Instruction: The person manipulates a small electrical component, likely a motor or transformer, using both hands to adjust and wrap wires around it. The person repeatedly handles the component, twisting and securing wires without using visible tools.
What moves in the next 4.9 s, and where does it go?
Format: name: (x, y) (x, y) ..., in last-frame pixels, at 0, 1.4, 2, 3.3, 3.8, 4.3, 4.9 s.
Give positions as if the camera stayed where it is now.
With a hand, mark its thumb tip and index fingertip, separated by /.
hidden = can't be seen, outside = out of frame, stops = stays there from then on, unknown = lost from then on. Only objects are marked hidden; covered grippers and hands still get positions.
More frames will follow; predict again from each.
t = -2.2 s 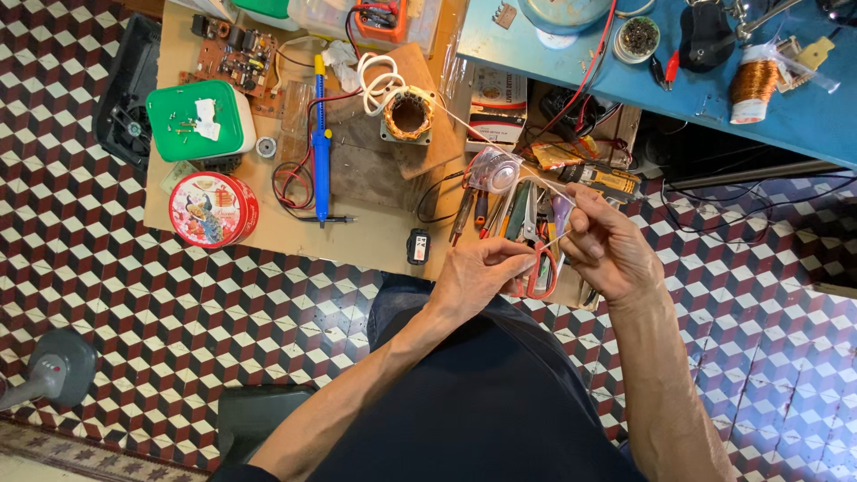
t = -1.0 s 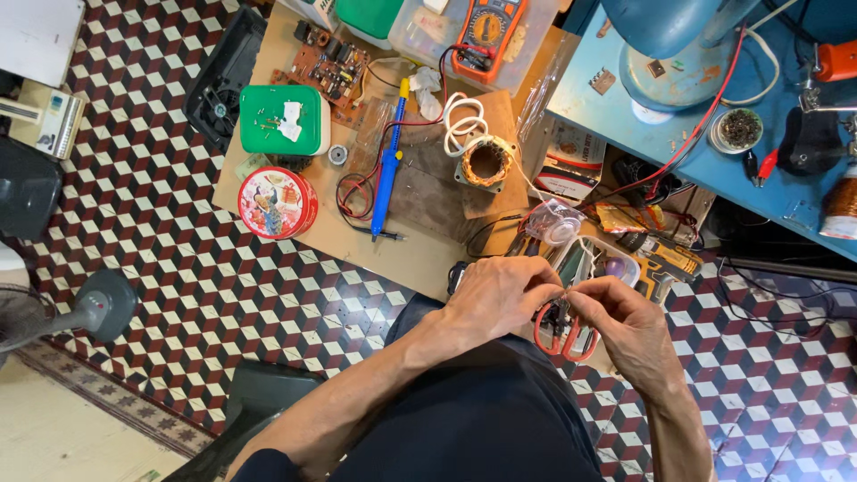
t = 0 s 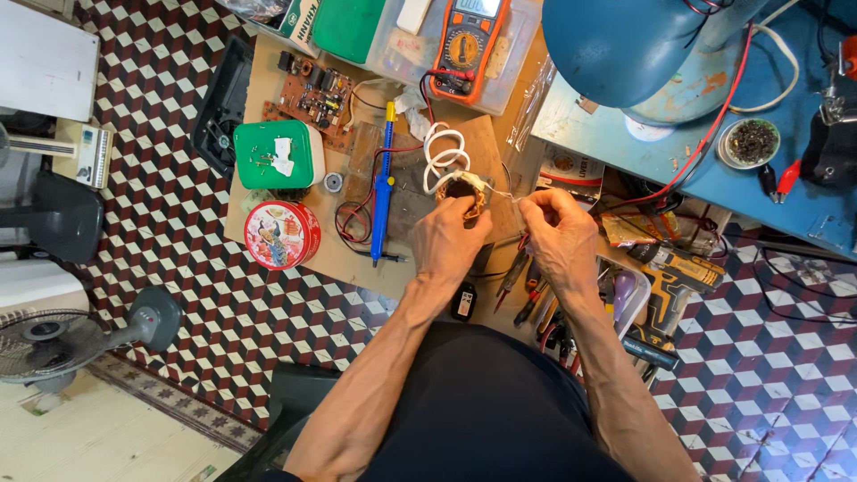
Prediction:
copper-wound motor stator with white coiled cord: (462, 194) (457, 190) (464, 193) (472, 198) (488, 202) (500, 205) (493, 205)
thin white binding string: (502, 194) (483, 195) (496, 197) (520, 219) (514, 201) (519, 213) (522, 218)
left hand: (485, 211)/(472, 207) (471, 216)/(463, 211) (480, 219)/(472, 205) (472, 207)/(467, 202) (510, 204)/(517, 207) (502, 193)/(507, 197) (481, 202)/(495, 190)
right hand: (526, 202)/(525, 206) (482, 201)/(495, 202) (500, 204)/(508, 206) (547, 238)/(546, 226) (516, 221)/(515, 204) (526, 226)/(533, 220) (530, 225)/(530, 226)

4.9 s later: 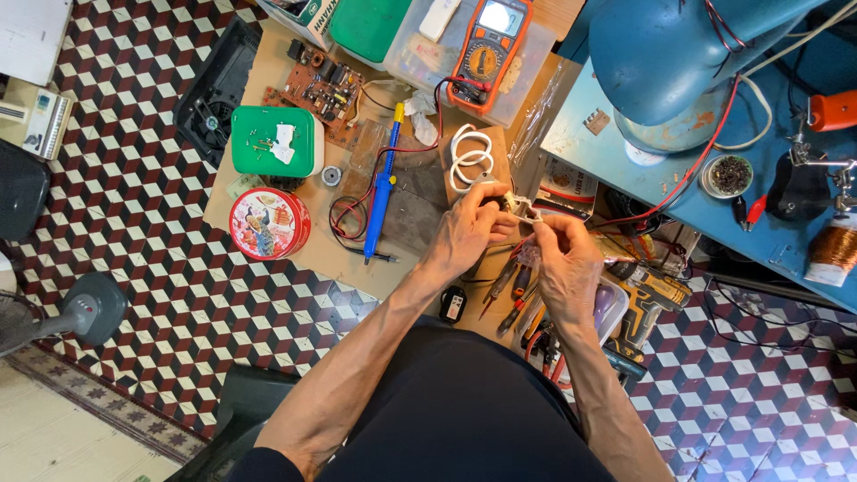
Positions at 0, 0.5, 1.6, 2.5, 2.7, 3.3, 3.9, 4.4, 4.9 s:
copper-wound motor stator with white coiled cord: (503, 205) (487, 205) stops
thin white binding string: (530, 220) (527, 209) (533, 219) (511, 213) stops
left hand: (494, 201)/(506, 191) (501, 234)/(492, 201) (500, 227)/(495, 212) (498, 228)/(495, 212) (500, 228)/(496, 210) stops
right hand: (538, 226)/(537, 227) (539, 213)/(544, 210) (559, 254)/(568, 237) (518, 214)/(522, 216) (516, 212)/(518, 216) (519, 241)/(513, 219) (520, 240)/(514, 218) (527, 240)/(524, 225) (558, 214)/(543, 218)

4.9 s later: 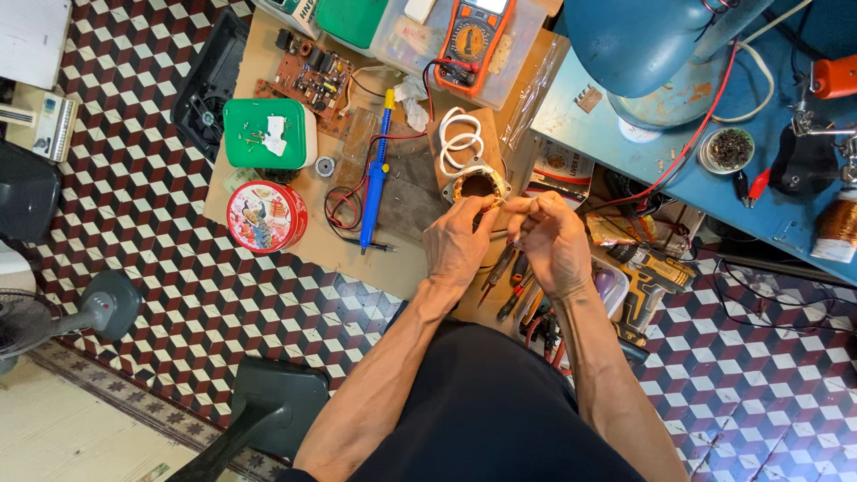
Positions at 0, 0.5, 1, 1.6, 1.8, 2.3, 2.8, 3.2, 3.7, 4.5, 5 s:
right hand: (549, 198)/(535, 203) (511, 203)/(512, 214) (507, 200)/(514, 210) (512, 204)/(513, 211) (506, 201)/(509, 208) (509, 210)/(513, 220) (508, 212)/(510, 219) (511, 209)/(515, 223) stops

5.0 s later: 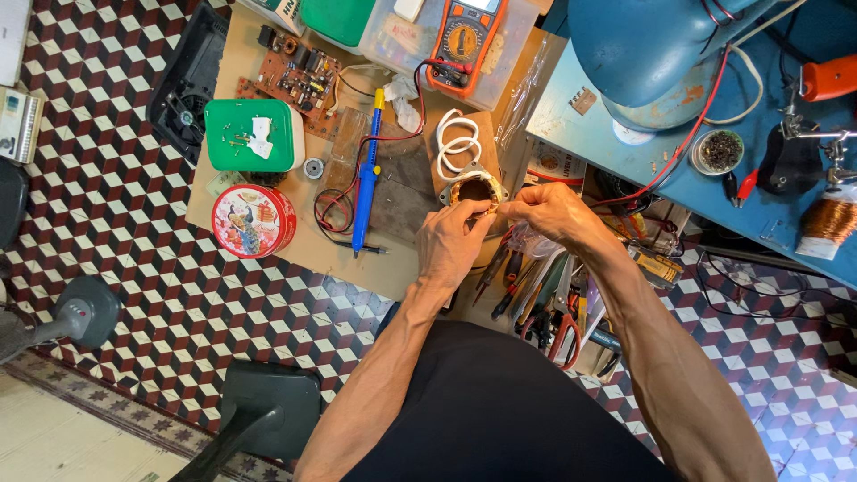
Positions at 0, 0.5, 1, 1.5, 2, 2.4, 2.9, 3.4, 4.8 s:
copper-wound motor stator with white coiled cord: (474, 193) (476, 194) (473, 193) (473, 192) (474, 194) (473, 196) (457, 210) stops
thin white binding string: (499, 206) (503, 206) (496, 210) (496, 213) (498, 216) (502, 231) (508, 259) (466, 262) (305, 234)
left hand: (493, 218)/(486, 209) (498, 223)/(488, 216) (492, 213)/(482, 212) (493, 212)/(483, 211) (492, 214)/(483, 212) (494, 216)/(483, 200) (476, 287)/(488, 259) (387, 332)/(407, 334) (177, 179)/(193, 167)
right hand: (505, 208)/(512, 222) (506, 207)/(514, 219) (498, 212)/(504, 234) (500, 218)/(506, 229) (503, 224)/(502, 228) (502, 256)/(504, 243) (514, 294)/(500, 295) (476, 299)/(444, 292) (248, 213)/(257, 200)

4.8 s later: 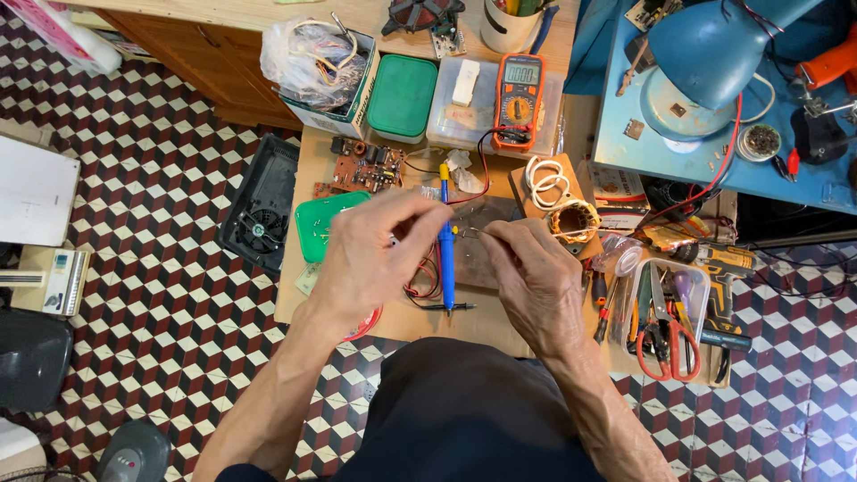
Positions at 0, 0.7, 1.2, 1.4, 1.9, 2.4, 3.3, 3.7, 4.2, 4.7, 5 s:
copper-wound motor stator with white coiled cord: (573, 222) (573, 222) (573, 222) (573, 222) (573, 222) (561, 217) stops
thin white binding string: (562, 236) (557, 238) (566, 230) (568, 234) (516, 249) (577, 244) (573, 245) (571, 248) stops
left hand: (438, 222)/(438, 212) (436, 205)/(445, 197) (470, 257)/(480, 219) (480, 240)/(485, 218) (515, 230)/(514, 235) (551, 220)/(550, 214) (558, 224)/(557, 219) (559, 224)/(559, 217) (567, 227)/(565, 222) (566, 225)/(563, 224) (569, 223)/(568, 217)
right hand: (486, 240)/(491, 227) (475, 242)/(484, 239) (472, 231)/(474, 222) (489, 224)/(484, 221) (546, 232)/(535, 228) (601, 248)/(597, 248) (590, 245)/(584, 247) (587, 245)/(581, 247) (583, 245)/(576, 240) (584, 245)/(576, 243) (583, 247)/(576, 249)

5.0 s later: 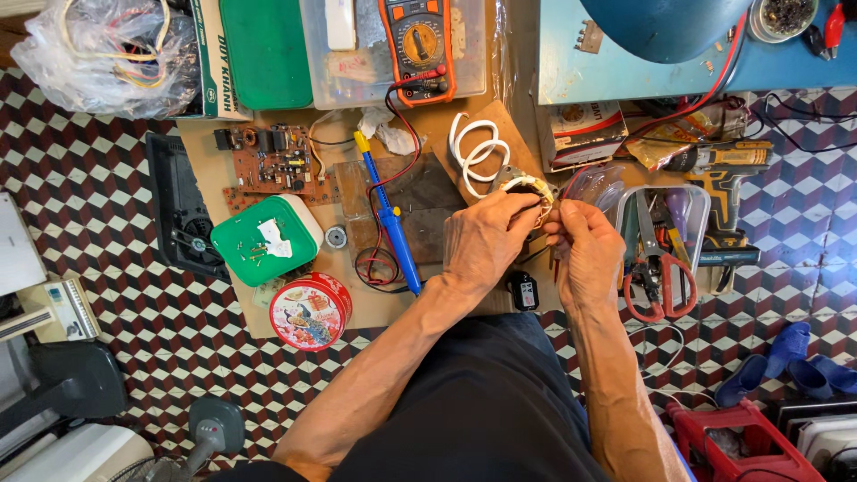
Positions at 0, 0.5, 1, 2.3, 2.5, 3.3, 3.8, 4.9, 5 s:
thin white binding string: (550, 209) (587, 215) (566, 199) (574, 198) (579, 200) (632, 210) (618, 215) (556, 209) (555, 208)
left hand: (537, 208)/(535, 196) (515, 198)/(531, 181) (555, 224)/(570, 186) (520, 233)/(518, 219) (538, 226)/(541, 184) (554, 230)/(555, 193) (547, 223)/(544, 212) (522, 202)/(523, 215) (529, 207)/(529, 219)
right hand: (571, 205)/(564, 205) (672, 237)/(663, 234) (596, 208)/(593, 207) (647, 207)/(639, 207) (658, 211)/(649, 209) (765, 239)/(755, 238) (744, 225)/(734, 221) (573, 226)/(565, 217) (565, 223)/(555, 216)

